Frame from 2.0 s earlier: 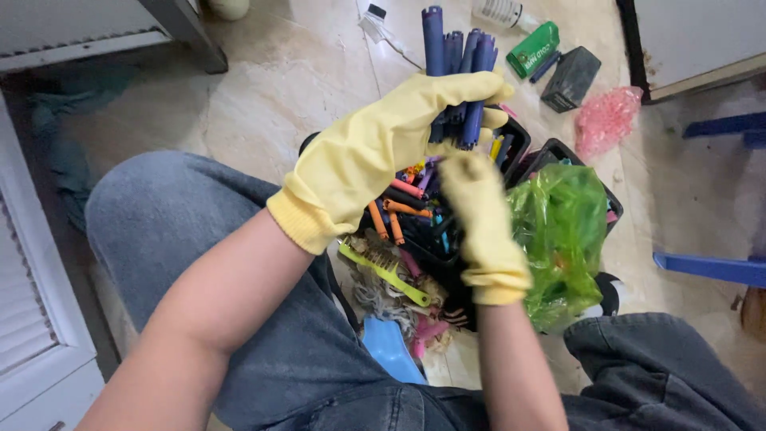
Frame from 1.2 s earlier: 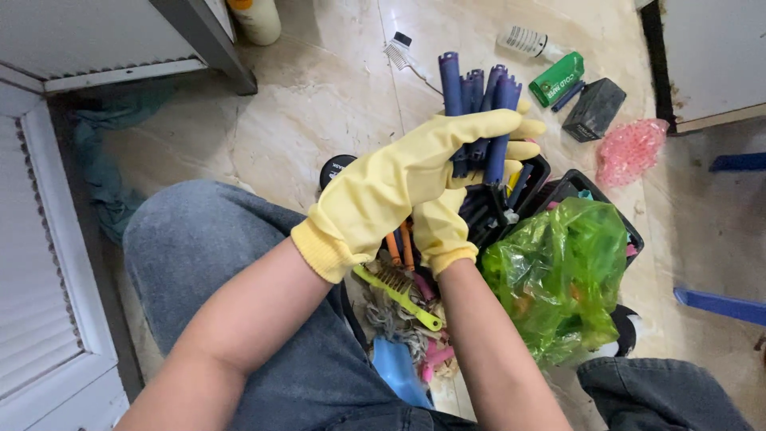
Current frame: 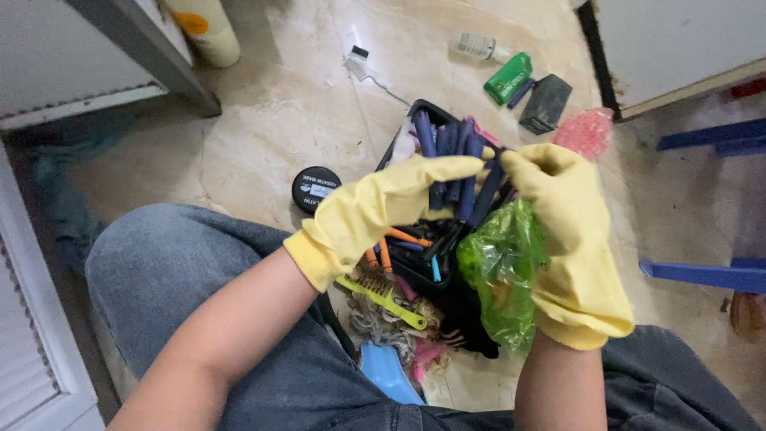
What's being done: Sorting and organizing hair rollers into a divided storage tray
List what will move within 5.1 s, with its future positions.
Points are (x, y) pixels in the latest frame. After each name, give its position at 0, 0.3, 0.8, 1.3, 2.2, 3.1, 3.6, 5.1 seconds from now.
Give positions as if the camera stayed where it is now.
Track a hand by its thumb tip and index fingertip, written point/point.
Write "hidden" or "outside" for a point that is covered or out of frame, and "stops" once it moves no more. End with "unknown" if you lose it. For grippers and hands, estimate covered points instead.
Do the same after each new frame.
green plastic bag: (503, 269) (503, 269) (503, 269) (503, 269) (556, 259) (548, 254) (543, 258) (533, 261)
bunch of navy hair rollers: (450, 162) (489, 194) (525, 241) (517, 244) (613, 310) (539, 229) (543, 242) hidden
left hand: (478, 167)/(492, 155) (515, 201)/(524, 194) (553, 242)/(541, 229) (483, 271)/(466, 262) (591, 292)/(585, 256) (474, 267)/(472, 268) (485, 308)/(499, 293) (461, 183)/(459, 178)
right hand: (508, 160)/(515, 157) (553, 181)/(555, 147) (620, 206)/(570, 159) (571, 275)/(563, 239) (614, 294)/(619, 291) (510, 238)/(545, 220) (563, 237)/(566, 230) (475, 197)/(466, 187)

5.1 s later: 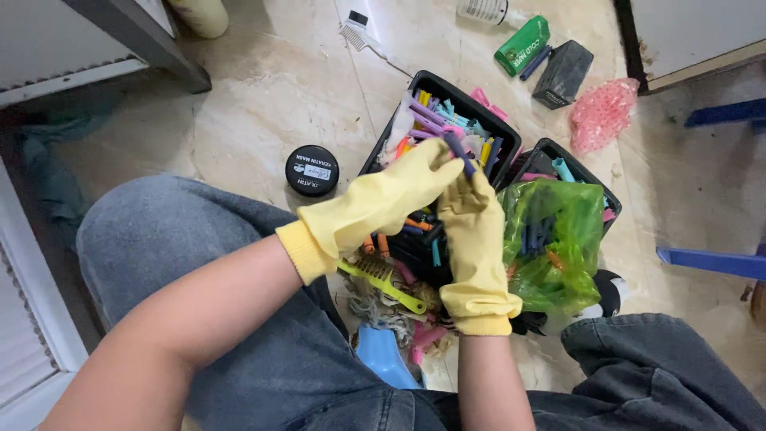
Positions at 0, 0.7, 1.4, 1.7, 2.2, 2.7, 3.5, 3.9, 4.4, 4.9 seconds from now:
bunch of navy hair rollers: (460, 153) (439, 112) (446, 142) (408, 93) (406, 104) (407, 107) (405, 112) (415, 115) (446, 147) (455, 172)
navy hair roller: hidden hidden hidden hidden hidden hidden hidden (396, 197) (490, 147) hidden
left hand: (460, 161)/(459, 155) (460, 122)/(461, 126) (477, 135)/(473, 142) (425, 74)/(436, 80) (429, 87)/(438, 101) (429, 89)/(439, 106) (430, 99)/(438, 112) (433, 96)/(444, 97) (475, 133)/(481, 122) (480, 184)/(479, 183)
right hand: (477, 176)/(468, 165) (489, 148)/(494, 136) (466, 174)/(456, 170) (396, 231)/(376, 227) (373, 225)/(380, 223) (369, 217)/(387, 205) (375, 223)/(373, 216) (383, 212)/(390, 215) (473, 168)/(478, 147) (519, 164)/(481, 161)

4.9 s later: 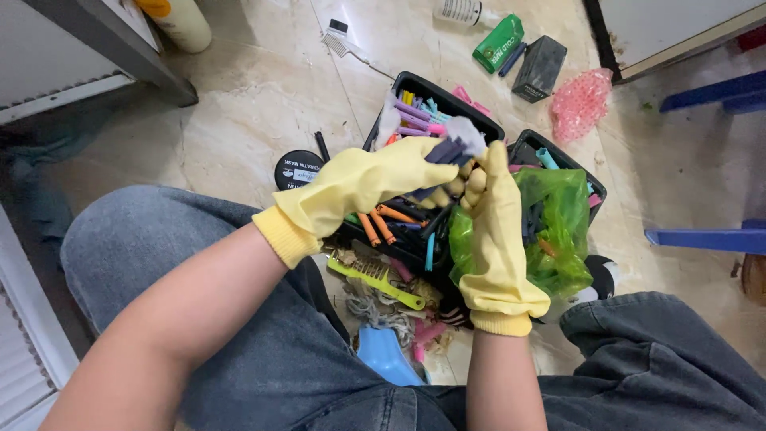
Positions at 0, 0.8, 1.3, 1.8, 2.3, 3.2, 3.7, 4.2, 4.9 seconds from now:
bunch of navy hair rollers: (440, 162) (400, 100) (391, 104) (392, 108) (394, 114) (423, 145) (402, 113) (395, 107) (444, 174)
navy hair roller: hidden hidden hidden hidden hidden hidden hidden (400, 195) (490, 169)
left hand: (465, 171)/(464, 172) (434, 82)/(435, 85) (420, 80)/(429, 92) (419, 87)/(428, 95) (422, 96)/(430, 106) (454, 140)/(461, 121) (435, 88)/(439, 86) (424, 82)/(436, 81) (477, 176)/(473, 169)
right hand: (500, 149)/(465, 150) (454, 199)/(445, 194) (428, 206)/(414, 202) (415, 236)/(415, 219) (413, 234)/(417, 226) (456, 177)/(442, 177) (402, 203)/(388, 198) (411, 208)/(409, 207) (480, 181)/(487, 157)

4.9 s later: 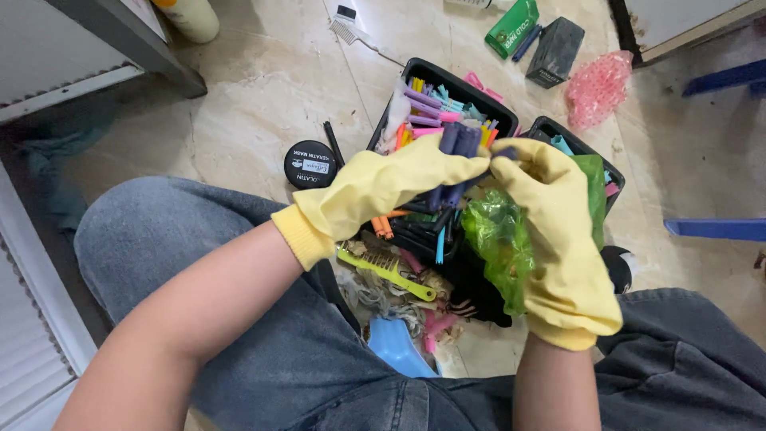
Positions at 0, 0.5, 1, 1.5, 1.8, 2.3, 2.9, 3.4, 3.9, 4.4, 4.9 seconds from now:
bunch of navy hair rollers: (455, 162) (428, 89) (406, 74) (420, 87) (422, 92) (416, 98) (419, 111) (441, 143) (382, 69) (397, 81) (421, 110)
left hand: (489, 163)/(484, 156) (455, 70)/(469, 60) (433, 50)/(448, 36) (443, 67)/(460, 55) (447, 71)/(461, 61) (442, 76)/(455, 67) (444, 92)/(463, 77) (472, 130)/(485, 113) (409, 26)/(411, 46) (423, 41)/(426, 63) (452, 90)/(460, 78)
right hand: (492, 168)/(500, 143) (453, 234)/(452, 224) (470, 207)/(454, 191) (446, 208)/(458, 190) (448, 208)/(451, 199) (442, 213)/(448, 213) (467, 180)/(471, 160) (478, 151)/(467, 135) (474, 211)/(457, 199) (460, 217)/(451, 195) (477, 161)/(486, 157)

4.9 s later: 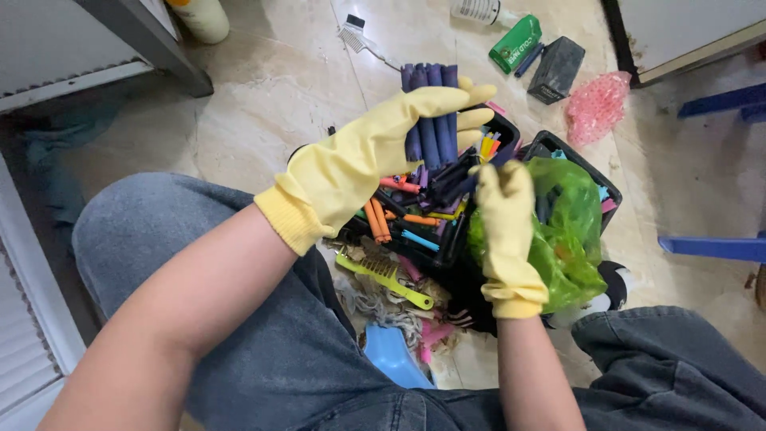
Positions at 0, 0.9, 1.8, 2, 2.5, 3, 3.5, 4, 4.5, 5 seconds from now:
green plastic bag: (558, 233) (558, 233) (558, 233) (558, 233) (558, 233) (558, 233) (547, 216) (540, 228) (555, 246) (546, 235)
bunch of navy hair rollers: (431, 115) (418, 88) (444, 124) (459, 140) (486, 176) (541, 212) (659, 300) (580, 276) (647, 272) (669, 208)
navy hair roller: hidden hidden (511, 117) (488, 142) hidden hidden hidden hidden hidden hidden
left hand: (463, 96)/(471, 86) (440, 48)/(457, 47) (471, 102)/(481, 91) (481, 111)/(497, 107) (512, 171)/(518, 164) (516, 204)/(512, 175) (638, 286)/(670, 240) (529, 263)/(522, 267) (536, 281)/(520, 298) (481, 275)/(476, 299)
right hand: (481, 169)/(490, 166) (453, 154)/(445, 148) (497, 152)/(509, 139) (482, 174)/(497, 154) (488, 196)/(528, 165) (540, 224)/(531, 182) (682, 285)/(670, 277) (559, 270)/(582, 259) (631, 281)/(629, 252) (641, 232)/(657, 209)

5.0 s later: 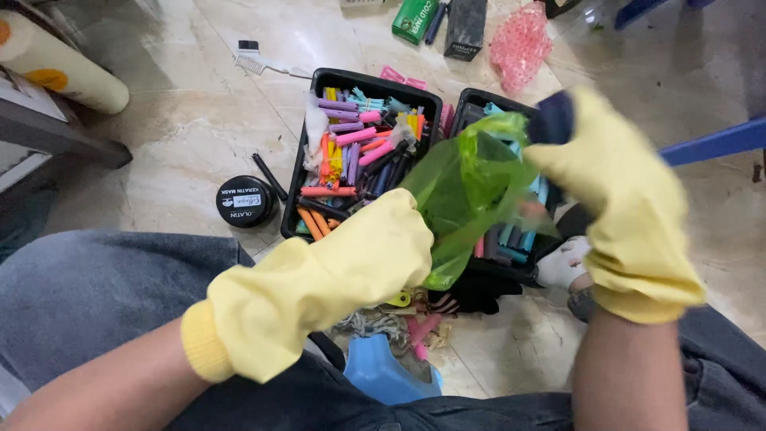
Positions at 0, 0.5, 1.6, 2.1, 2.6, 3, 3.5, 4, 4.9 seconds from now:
green plastic bag: (476, 192) (489, 189) (503, 186) (615, 164) (625, 240) (635, 248) (555, 209) (499, 209) (441, 196)
left hand: (388, 255)/(384, 282) (424, 221)/(431, 219) (377, 214)/(383, 260) (443, 144)/(412, 171) (460, 228)/(430, 271) (477, 264)/(446, 287) (432, 241)/(446, 225) (418, 269)/(436, 230) (229, 106)/(247, 96)
right hand: (528, 157)/(544, 128) (443, 194)/(435, 185) (497, 180)/(496, 162) unknown

